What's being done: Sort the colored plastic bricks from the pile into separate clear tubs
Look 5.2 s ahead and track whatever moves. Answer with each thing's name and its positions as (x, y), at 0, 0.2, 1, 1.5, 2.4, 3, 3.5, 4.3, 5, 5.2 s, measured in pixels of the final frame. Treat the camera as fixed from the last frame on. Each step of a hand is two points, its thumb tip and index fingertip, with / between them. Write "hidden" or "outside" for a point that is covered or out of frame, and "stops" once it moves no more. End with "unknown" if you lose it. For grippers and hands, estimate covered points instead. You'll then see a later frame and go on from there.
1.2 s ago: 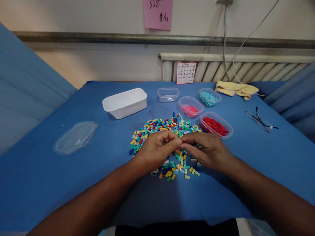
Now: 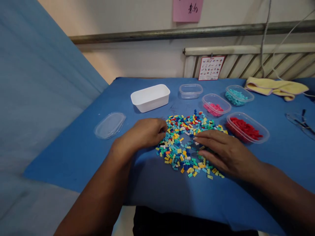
left hand: (163, 134)/(165, 135) (166, 136)/(167, 138) (162, 135)/(166, 135) (160, 134)/(166, 137) (202, 143)/(201, 144) (201, 139)/(204, 126) (170, 139)/(170, 144) (181, 143)/(180, 146) (167, 123)/(169, 124) (161, 126)/(163, 126)
right hand: (201, 154)/(194, 143) (191, 167)/(181, 152) (192, 169)/(186, 161) (196, 162)/(190, 159) (198, 148)/(196, 142) (200, 144)/(197, 140) (243, 118)/(243, 117) (209, 143)/(204, 138) (209, 143)/(206, 141) (210, 143)/(206, 141)

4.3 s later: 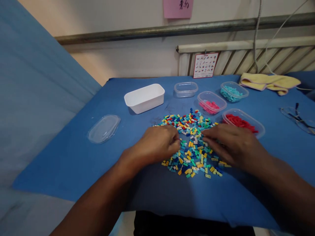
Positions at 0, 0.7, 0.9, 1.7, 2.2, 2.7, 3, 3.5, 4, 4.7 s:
small red brick: hidden hidden hidden hidden hidden hidden (182, 132) (196, 136) (197, 134) (199, 135)
left hand: (178, 144)/(177, 146) (163, 124)/(166, 124) (157, 127)/(160, 127) (160, 132)/(163, 133) (157, 128)/(161, 129) (164, 130)/(163, 134) (183, 132)/(180, 134) (199, 133)/(195, 137) (199, 134)/(195, 136) (200, 136)/(199, 139)
right hand: (206, 142)/(201, 138) (206, 142)/(203, 141) (207, 143)/(204, 141) (202, 149)/(199, 148) (203, 150)/(200, 149) (202, 150)/(199, 151) (201, 147)/(197, 145) (199, 141)/(193, 134) (202, 138)/(195, 133) (200, 139)/(194, 138)

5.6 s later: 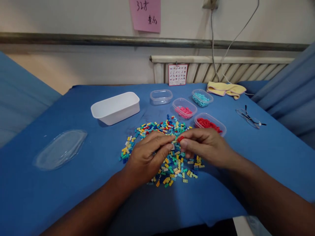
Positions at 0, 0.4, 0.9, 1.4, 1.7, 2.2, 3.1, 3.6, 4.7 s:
small red brick: (181, 139) (208, 119) hidden hidden hidden hidden hidden hidden hidden
left hand: (171, 146)/(177, 139) (153, 130)/(157, 126) (144, 124)/(147, 120) (147, 138)/(151, 139) (144, 142)/(148, 144) (149, 142)/(153, 144) (150, 143)/(149, 147) (166, 142)/(170, 138) (157, 143)/(161, 143)
right hand: (180, 143)/(178, 146) (210, 118)/(210, 117) (210, 117)/(211, 117) (176, 155)/(171, 152) (172, 170)/(165, 165) (172, 170)/(169, 166) (173, 164)/(166, 162) (183, 143)/(180, 142) (170, 155)/(163, 145)

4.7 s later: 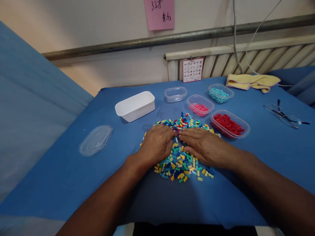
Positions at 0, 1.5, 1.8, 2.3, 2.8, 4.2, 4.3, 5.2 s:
small red brick: hidden hidden hidden hidden hidden (169, 130) (169, 130) (176, 136)
left hand: (170, 138)/(175, 138) (175, 134)/(176, 134) (176, 136)/(179, 137) (175, 135)/(177, 137) (190, 131)/(189, 129) (162, 130)/(166, 131) (163, 132)/(168, 133) (173, 143)/(176, 143)
right hand: (184, 150)/(177, 140) (188, 151)/(189, 151) (189, 151)/(189, 152) (189, 151)/(190, 152) (184, 167)/(185, 166) (192, 142)/(189, 142) (192, 142)/(189, 141) (185, 148)/(181, 142)

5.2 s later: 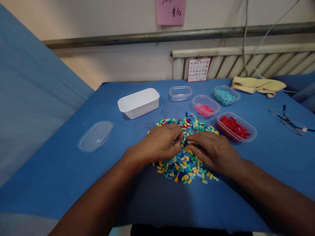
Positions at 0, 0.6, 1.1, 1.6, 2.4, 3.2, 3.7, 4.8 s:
small red brick: (180, 135) (186, 141) (204, 127) (227, 120) hidden hidden hidden hidden
left hand: (177, 143)/(180, 143) (182, 146)/(185, 143) (188, 135)/(190, 135) (161, 121)/(164, 122) (165, 129)/(165, 131) (168, 132)/(167, 133) (171, 133)/(169, 134) (180, 125)/(181, 120)
right hand: (190, 148)/(186, 142) (192, 148)/(188, 144) (203, 129)/(204, 128) (231, 114)/(228, 112) (195, 129)/(190, 129) (195, 132)/(192, 131) (191, 137)/(191, 138) (217, 125)/(212, 120)

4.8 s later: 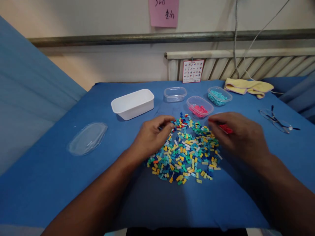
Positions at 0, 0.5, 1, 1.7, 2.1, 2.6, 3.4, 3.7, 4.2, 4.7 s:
left hand: (174, 126)/(175, 121) (157, 124)/(159, 124) (159, 126)/(162, 124) (161, 125)/(163, 123) (160, 128)/(160, 128) (158, 130)/(159, 130) (189, 140)/(191, 139) (182, 131)/(184, 131) (167, 130)/(170, 130) (164, 130)/(165, 131)
right hand: (209, 125)/(205, 121) (222, 122)/(219, 121) (208, 129)/(205, 128) (198, 140)/(196, 137) (197, 141)/(195, 139) (195, 143)/(193, 142) (193, 144)/(187, 139) (202, 135)/(198, 136) (221, 124)/(223, 122) (204, 137)/(204, 136)

